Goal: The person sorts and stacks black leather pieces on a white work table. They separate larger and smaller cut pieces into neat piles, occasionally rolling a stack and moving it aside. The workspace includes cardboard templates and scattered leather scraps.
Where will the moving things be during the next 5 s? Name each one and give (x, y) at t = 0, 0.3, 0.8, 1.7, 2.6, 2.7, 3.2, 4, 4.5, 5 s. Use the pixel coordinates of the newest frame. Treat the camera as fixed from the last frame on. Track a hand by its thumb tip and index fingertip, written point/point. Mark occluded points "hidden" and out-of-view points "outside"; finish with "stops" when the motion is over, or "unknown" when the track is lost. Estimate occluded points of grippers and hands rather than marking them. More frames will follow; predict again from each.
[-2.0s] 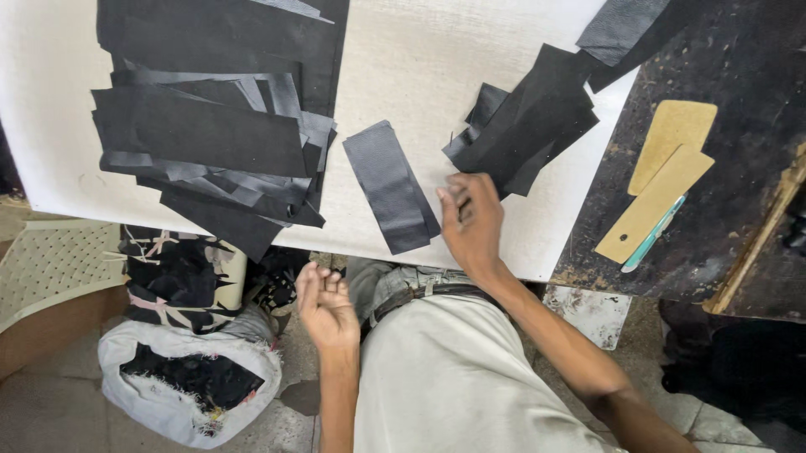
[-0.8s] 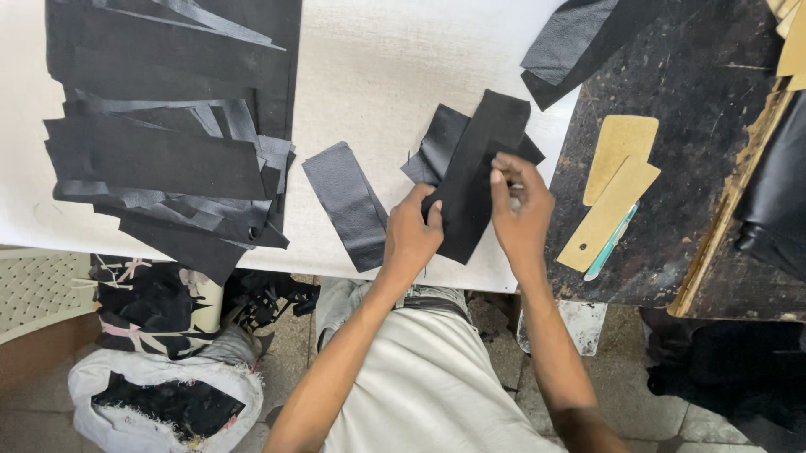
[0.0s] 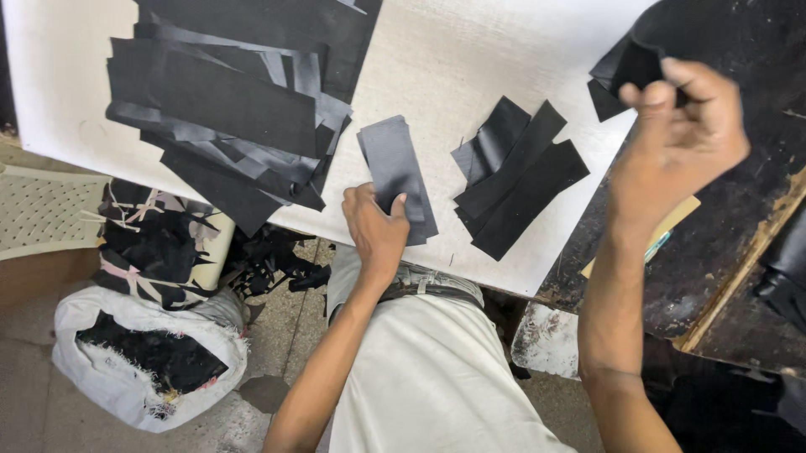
rectangular black leather piece: (395, 170) (383, 152) hidden hidden hidden hidden hidden hidden hidden hidden
rectangular grey-black leather piece: (640, 69) (421, 162) (394, 173) (386, 183) stops
long black leather pieces: (642, 38) (642, 38) (642, 38) (643, 53) (686, 56) (669, 64) (665, 74) (573, 300) (493, 221) (459, 273)
small black leather pieces: (531, 195) (531, 195) (531, 195) (531, 195) (536, 187) (534, 187) (540, 182) (495, 217) (492, 210) (467, 266)
left hand: (401, 200)/(375, 189) (389, 201)/(380, 195) (396, 191)/(378, 179) (379, 207)/(352, 181) (500, 246)/(517, 222) (497, 249)/(518, 225) (526, 209)/(522, 183) (502, 237)/(501, 199) (471, 235)/(475, 189) (455, 275)/(461, 264)
right hand: (648, 87)/(651, 82) (425, 219)/(414, 215) (425, 252)/(406, 249) (645, 64)/(658, 68) (771, 12)/(763, 9) (753, 12)/outside (730, 50)/(742, 39) (579, 305)/(577, 288) (508, 210)/(513, 192) (500, 128)/(535, 101)

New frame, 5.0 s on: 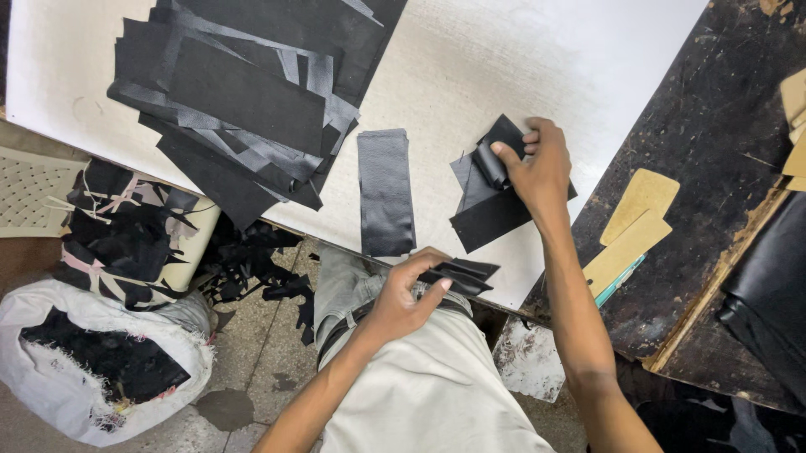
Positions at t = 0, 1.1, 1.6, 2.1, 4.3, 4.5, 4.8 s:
small stack of leather rectangles: (385, 191) (385, 191) (385, 191) (385, 191) hidden (385, 176) (384, 209)
long black leather pieces: (460, 274) (462, 306) (456, 326) (418, 237) hidden hidden hidden
small black leather pieces: (460, 274) (462, 307) (456, 327) (418, 237) hidden hidden hidden
glossy black leather piece: (496, 154) (500, 154) (493, 168) (558, 183) hidden hidden hidden
matte black leather strip: (497, 218) (497, 218) (497, 218) (497, 218) hidden hidden (522, 187)
left hand: (447, 282)/(454, 272) (427, 304)/(455, 294) (419, 326)/(454, 318) (412, 225)/(400, 194) (351, 187)/(317, 160) (388, 175)/(356, 148) (390, 215)/(371, 184)
right hand: (496, 148)/(529, 126) (484, 265)/(474, 258) (506, 163)/(518, 169) (564, 170)/(578, 156) unknown

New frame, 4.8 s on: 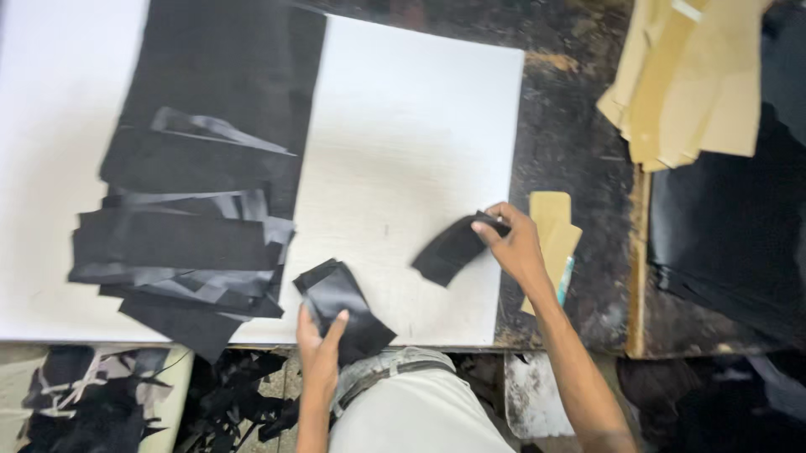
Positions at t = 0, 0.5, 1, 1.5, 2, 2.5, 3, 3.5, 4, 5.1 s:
large black leather sheet with piled pieces: (201, 189) (201, 189) (201, 189) (201, 189) (201, 189) (205, 239) (192, 262) (194, 257) (194, 200) (167, 181)
small stack of leather rectangles: (343, 308) (315, 327) (275, 355) (219, 247) (240, 242) (240, 242) (240, 242) (240, 242) hidden hidden
matte black leather strip: (453, 247) (547, 150) hidden hidden hidden hidden hidden hidden hidden hidden
left hand: (346, 312)/(321, 289) (335, 347)/(302, 312) (260, 364)/(223, 337) (93, 281)/(28, 258) (146, 341)/(138, 323) (205, 319)/(213, 324) (192, 315)/(190, 337) (188, 322)/(185, 339) (168, 258)/(169, 290) (182, 228)/(190, 207)
right hand: (492, 235)/(502, 229) (473, 261)/(479, 243) (313, 387)/(299, 359) (222, 255)/(234, 235) (180, 291)/(184, 273) unknown

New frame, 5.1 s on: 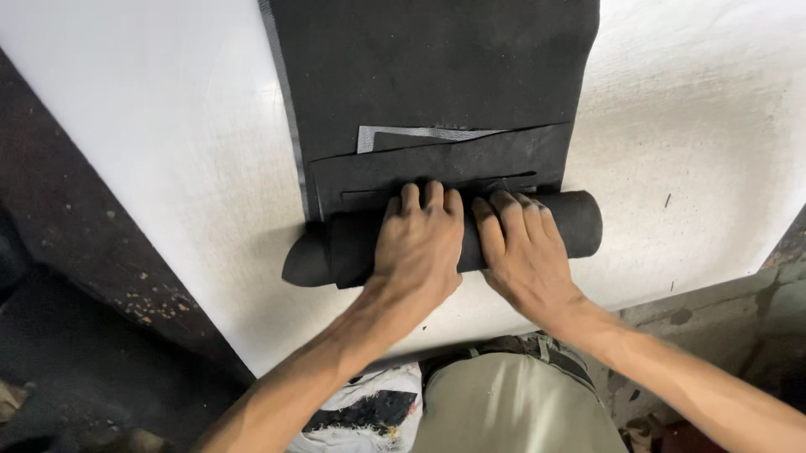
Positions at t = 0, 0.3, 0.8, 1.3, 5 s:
large black leather sheet with piled pieces: (441, 214) (434, 179) (441, 115) (451, 56) (294, 348)
left hand: (445, 244)/(442, 215) (451, 206)/(451, 180) (465, 172)/(458, 102) (458, 136)/(469, 39) (304, 360)/(303, 362)
right hand: (490, 253)/(485, 195) (490, 248)/(483, 170) (489, 189)/(498, 87) (498, 143)/(514, 53) unknown

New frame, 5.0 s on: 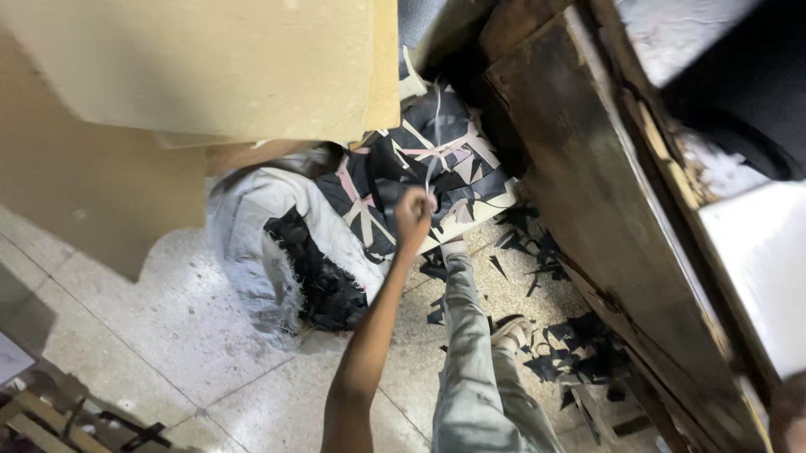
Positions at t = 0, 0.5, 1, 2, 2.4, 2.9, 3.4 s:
thin white tying strip: (435, 157) (566, 337) outside outside outside outside outside
left hand: (434, 195)/(433, 195) (517, 395)/(522, 391) (439, 452)/(442, 443) outside (431, 353)/(438, 350) (382, 324)/(383, 318) outside

